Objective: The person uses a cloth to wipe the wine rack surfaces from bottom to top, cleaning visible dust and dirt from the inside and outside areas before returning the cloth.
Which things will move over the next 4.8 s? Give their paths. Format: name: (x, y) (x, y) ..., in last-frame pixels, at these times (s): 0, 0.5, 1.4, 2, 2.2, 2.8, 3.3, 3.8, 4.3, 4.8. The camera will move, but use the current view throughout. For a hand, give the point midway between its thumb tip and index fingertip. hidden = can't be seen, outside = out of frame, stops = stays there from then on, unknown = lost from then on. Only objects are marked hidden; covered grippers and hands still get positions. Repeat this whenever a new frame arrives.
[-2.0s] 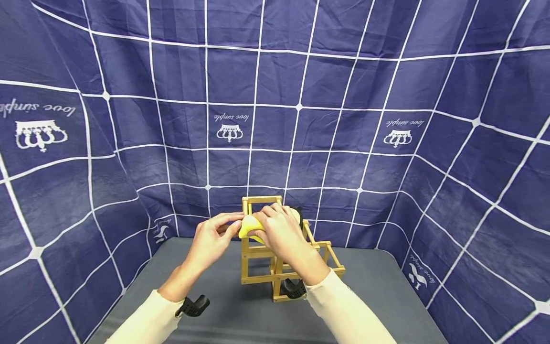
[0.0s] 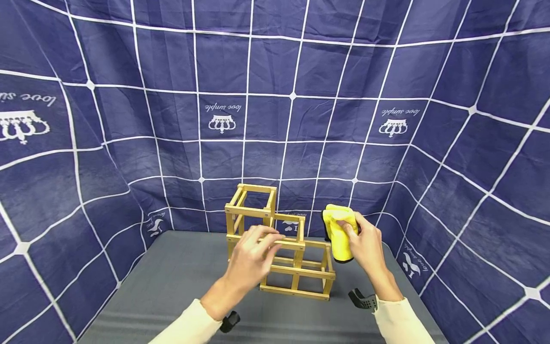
wooden wine rack: (273, 247) (271, 246) (274, 242) (277, 243) (278, 244) (278, 240) stops
yellow cloth with black trim: (339, 230) (346, 247) (339, 258) (330, 263) (325, 265) (293, 288) (280, 289) (272, 313) (281, 304) (279, 304)
left hand: (278, 242) (304, 248) (274, 248) (261, 241) (261, 262) (262, 291) (261, 284) stops
right hand: (340, 220) (352, 236) (346, 249) (333, 254) (327, 259) (290, 291) (274, 301) (264, 314) (279, 306) (276, 306)

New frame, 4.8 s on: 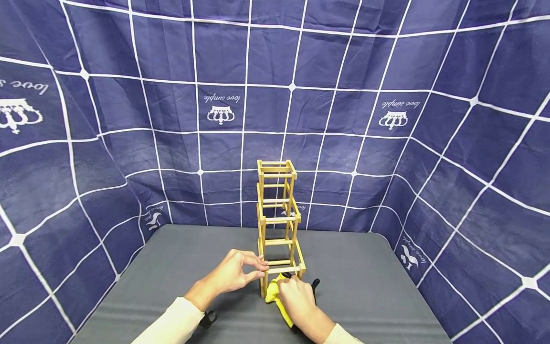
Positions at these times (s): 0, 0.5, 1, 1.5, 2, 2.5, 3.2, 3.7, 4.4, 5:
yellow cloth with black trim: (278, 296) (279, 300) (329, 281) (307, 289) (303, 296) (322, 278) (300, 270) (279, 269) (284, 262) (268, 259)
left hand: (263, 276) (263, 277) (264, 278) (264, 278) (264, 278) (264, 279) (257, 236) (260, 227) stops
right hand: (276, 298) (272, 300) (323, 276) (296, 284) (295, 295) (315, 274) (294, 275) (275, 277) (275, 258) (257, 255)

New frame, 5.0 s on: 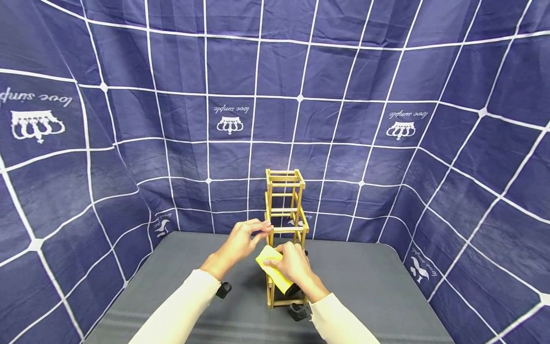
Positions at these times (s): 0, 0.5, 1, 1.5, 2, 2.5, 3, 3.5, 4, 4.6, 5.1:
yellow cloth with black trim: (275, 268) (278, 271) (283, 267) (316, 254) (322, 262) (313, 266) (316, 276) (311, 269) (314, 247) (308, 253) (307, 256)
right hand: (264, 263) (267, 270) (273, 259) (309, 242) (317, 250) (303, 261) (307, 272) (303, 262) (309, 239) (302, 248) (301, 251)

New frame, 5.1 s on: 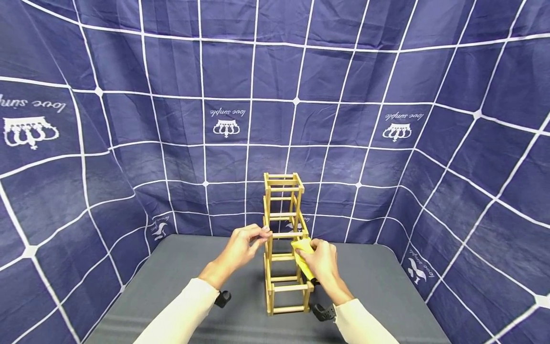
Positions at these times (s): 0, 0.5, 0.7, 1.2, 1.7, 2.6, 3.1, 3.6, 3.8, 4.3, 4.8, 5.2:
yellow cloth with black trim: (304, 259) (312, 254) (316, 244) (293, 230) (297, 232) (277, 264) (293, 259) (313, 237) (311, 227) (278, 202) (273, 227) (274, 233)
left hand: (264, 241) (265, 241) (265, 241) (264, 240) (264, 240) (263, 241) (264, 244) (274, 278) (274, 283) (275, 291) stops
right hand: (298, 254) (309, 246) (314, 240) (279, 239) (285, 244) (267, 256) (286, 246) (311, 226) (308, 216) (274, 206) (261, 225) (264, 234)

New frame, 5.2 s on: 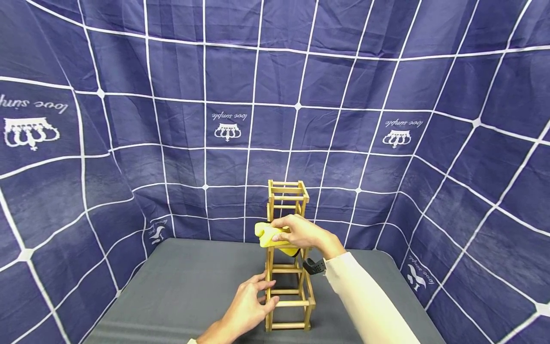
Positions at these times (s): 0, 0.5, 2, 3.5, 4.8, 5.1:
yellow cloth with black trim: (275, 237) (273, 232) (305, 237) (319, 209) (291, 196) (287, 199)
right hand: (264, 239) (263, 228) (298, 239) (319, 197) (278, 198) (275, 206)

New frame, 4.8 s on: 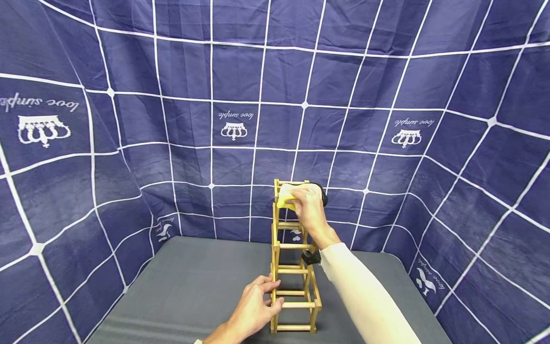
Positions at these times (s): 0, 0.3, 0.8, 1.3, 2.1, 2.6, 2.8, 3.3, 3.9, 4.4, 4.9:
wooden wine rack: (293, 255) (293, 255) (293, 256) (294, 256) (288, 255) (287, 253) (286, 254) (294, 252) (311, 252) (320, 256) (320, 255)
yellow cloth with black trim: (297, 196) (292, 199) (285, 227) (305, 219) (339, 229) (344, 253) (342, 258) (347, 274) (336, 288) (309, 303) (262, 302)
left hand: (280, 298) (279, 298) (279, 298) (279, 298) (258, 289) (277, 296) (290, 308) (268, 303) (256, 285) (259, 278) (260, 279)
right hand: (284, 198) (281, 205) (279, 219) (306, 213) (344, 218) (350, 243) (347, 249) (351, 264) (337, 280) (301, 297) (255, 312)

